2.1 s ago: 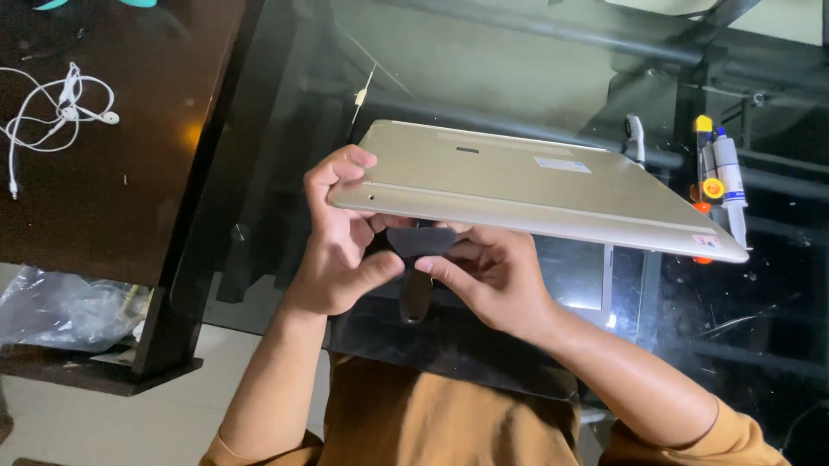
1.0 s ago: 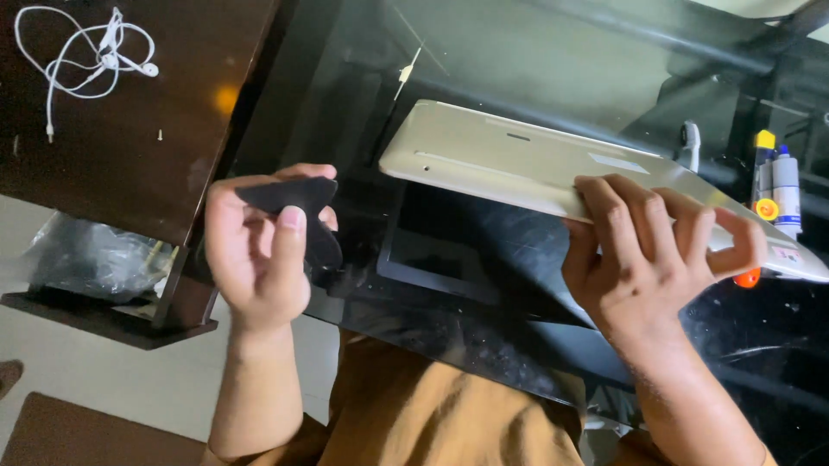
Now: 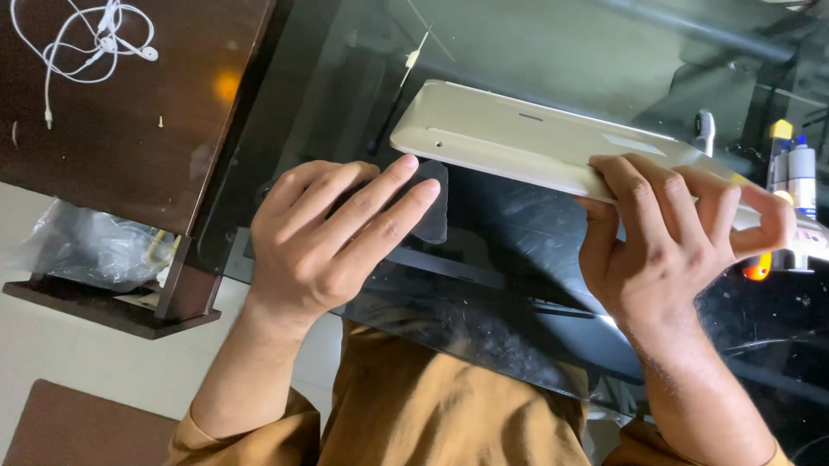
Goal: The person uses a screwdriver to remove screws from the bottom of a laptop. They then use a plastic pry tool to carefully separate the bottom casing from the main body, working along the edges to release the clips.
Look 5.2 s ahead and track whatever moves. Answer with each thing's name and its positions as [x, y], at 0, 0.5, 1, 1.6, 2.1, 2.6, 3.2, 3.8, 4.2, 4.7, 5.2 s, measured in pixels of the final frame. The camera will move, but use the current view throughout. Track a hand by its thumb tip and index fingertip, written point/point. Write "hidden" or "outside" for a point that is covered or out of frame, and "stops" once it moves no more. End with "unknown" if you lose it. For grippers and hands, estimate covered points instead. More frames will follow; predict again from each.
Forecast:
gold and black laptop: [563, 162] [564, 161] [568, 156] [571, 153] [567, 159] [568, 155] [567, 156] [571, 144] [563, 151] stops
black plastic pry tool: [395, 201] [400, 198] [416, 199] [364, 197] [379, 216] [385, 222] [426, 232] [462, 213] [434, 223] [460, 244] [467, 238]
left hand: [404, 176]/[430, 184] [405, 176]/[439, 182] [461, 181]/[480, 183] [384, 189]/[345, 139] [368, 161]/[351, 178] [376, 161]/[356, 179] [430, 172]/[409, 189] [464, 162]/[456, 172] [463, 153]/[460, 177] [480, 172]/[473, 199] [496, 170]/[486, 210]
right hand: [599, 183]/[597, 164] [597, 183]/[599, 162] [604, 171]/[601, 156] [598, 165]/[606, 147] [592, 170]/[601, 152] [593, 173]/[596, 152] [592, 169]/[593, 154] [598, 153]/[600, 141] [586, 165]/[590, 148] [601, 168]/[588, 154] [594, 164]/[589, 153]

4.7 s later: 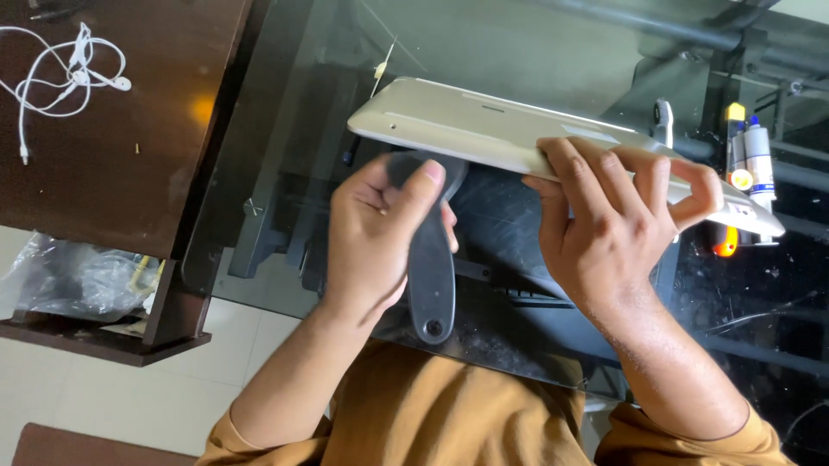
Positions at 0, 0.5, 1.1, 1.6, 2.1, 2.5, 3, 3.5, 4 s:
gold and black laptop: [525, 153] [525, 152] [523, 165] [533, 163] [541, 155] [548, 161] [543, 160] [572, 139] [581, 137]
black plastic pry tool: [430, 241] [437, 236] [482, 254] [529, 263] [587, 279] [599, 296] [611, 343] [606, 228] [615, 202]
left hand: [442, 171]/[440, 197] [458, 168]/[454, 208] [511, 195]/[490, 232] [552, 213]/[521, 236] [620, 234]/[612, 247] [641, 240]/[632, 262] [662, 310]/[672, 335] [633, 167]/[631, 185] [691, 192]/[684, 180]
right hand: [557, 160]/[545, 148] [551, 156]/[547, 146] [648, 190]/[692, 174] [728, 236]/[718, 197] [693, 234]/[717, 208] [704, 243]/[731, 224] [692, 258]/[750, 241] [697, 255]/[757, 234] [704, 250]/[771, 224]

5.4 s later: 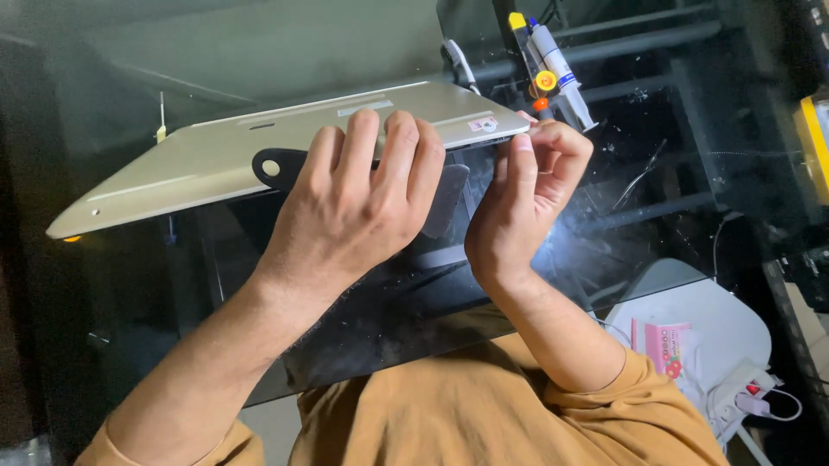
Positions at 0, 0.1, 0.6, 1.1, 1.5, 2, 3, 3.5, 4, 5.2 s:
gold and black laptop: [301, 153] [300, 145] [300, 146] [283, 148] [303, 175] [298, 155] [344, 133] [243, 183] [242, 176] [208, 186]
black plastic pry tool: [363, 184] [362, 181] [362, 181] [358, 186] [242, 318] [277, 285] [366, 326] [286, 331] [147, 295] [147, 295]
left hand: [399, 133]/[401, 133] [402, 131]/[402, 132] [414, 135]/[407, 132] [418, 144]/[409, 131] [237, 292]/[230, 277] [287, 299]/[263, 235] [383, 314]/[357, 271] [303, 330]/[275, 320] [149, 308]/[150, 278] [133, 321]/[144, 278]
right hand: [524, 141]/[536, 146] [523, 140]/[536, 139] [507, 141]/[537, 127] [510, 145]/[511, 106] [504, 130]/[508, 93] [508, 40]/[500, 24] outside [185, 190]/[193, 114] [207, 187]/[209, 177] [134, 230]/[165, 190]

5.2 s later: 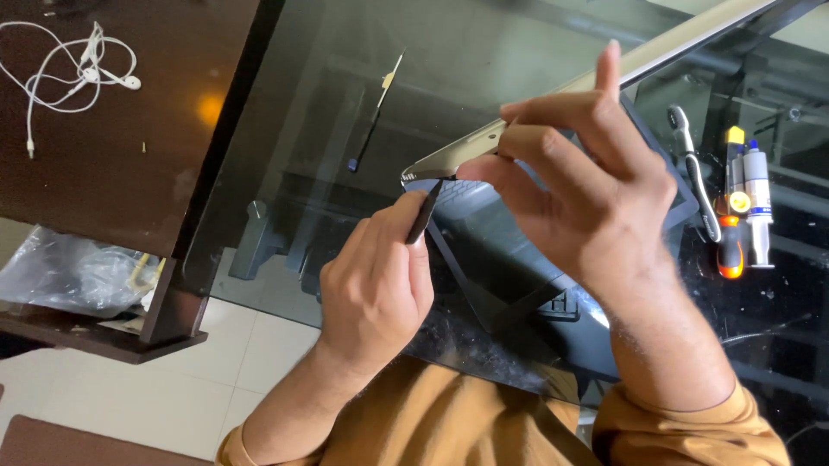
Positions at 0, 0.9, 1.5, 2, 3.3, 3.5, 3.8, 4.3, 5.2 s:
gold and black laptop: [551, 162] [544, 171] [545, 168] [521, 173] [517, 169] [518, 166] [518, 167] [507, 172] [552, 170]
black plastic pry tool: [425, 214] [425, 196] [415, 195] [394, 211] [409, 175] [398, 186] [381, 202] [350, 233] [333, 102]
left hand: [410, 228]/[424, 199] [406, 215]/[413, 201] [394, 228]/[404, 217] [382, 240]/[390, 210] [400, 209]/[405, 203] [398, 202]/[402, 204] [402, 207]/[409, 199] [353, 234]/[347, 218] [410, 127]/[418, 107]
right hand: [465, 162]/[501, 145] [457, 162]/[510, 147] [453, 193]/[496, 143] [459, 150]/[493, 151] [445, 161]/[505, 141] [448, 149]/[509, 142] [454, 142]/[501, 137] [460, 142]/[493, 137] [430, 163]/[488, 137]

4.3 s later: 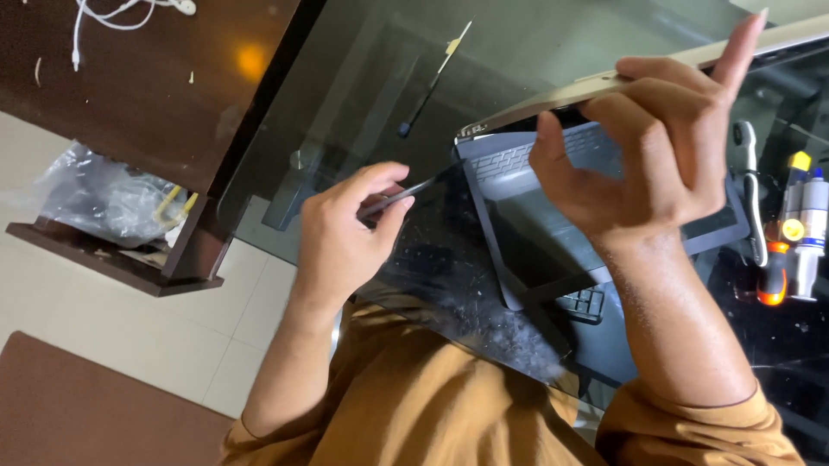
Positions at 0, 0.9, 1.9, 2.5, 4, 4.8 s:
gold and black laptop: [598, 149] [648, 153] [640, 137] [640, 121] [717, 175] [722, 181]
black plastic pry tool: [404, 193] [444, 38] outside hidden [522, 174] [713, 242]
left hand: [406, 195]/[405, 177] [524, 79]/[530, 60] [597, 20]/[546, 34] outside [545, 174]/[541, 207] [728, 253]/[702, 250]
right hand: [554, 109]/[589, 110] [515, 128]/[582, 109] [499, 304]/[511, 253] [502, 300]/[510, 257] [733, 252]/[721, 261] [741, 245]/[719, 274]

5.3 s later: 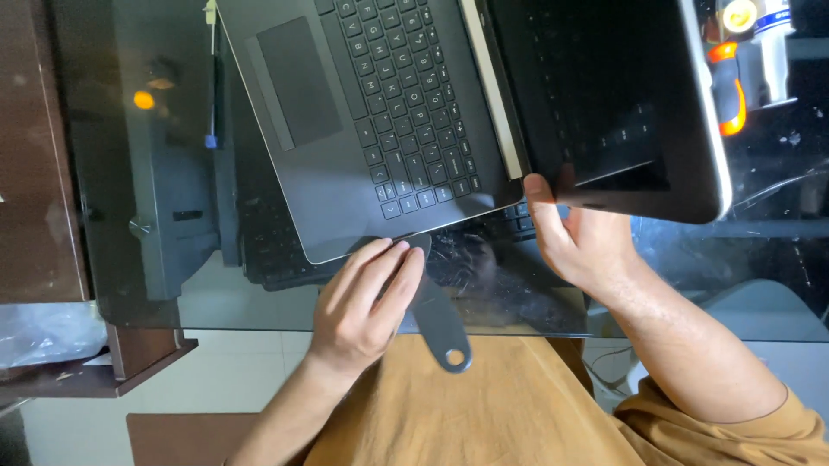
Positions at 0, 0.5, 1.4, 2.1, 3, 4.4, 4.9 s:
gold and black laptop: [490, 97] [482, 100] [485, 96] [485, 100] [486, 96] [439, 80] [336, 142]
black plastic pry tool: [430, 300] [426, 293] [450, 280] [458, 239] [468, 303] [275, 286] [283, 290]
left hand: [412, 271]/[425, 257] [411, 271]/[421, 250] [437, 250]/[453, 236] [437, 226]/[451, 230] [450, 259]/[455, 258] [273, 252]/[276, 235] [288, 263]/[274, 246]
right hand: [536, 170]/[537, 202] [527, 177]/[529, 201] [534, 176]/[535, 194] [535, 183]/[530, 204] [540, 185]/[530, 212] [526, 139]/[533, 194] [372, 259]/[397, 260]

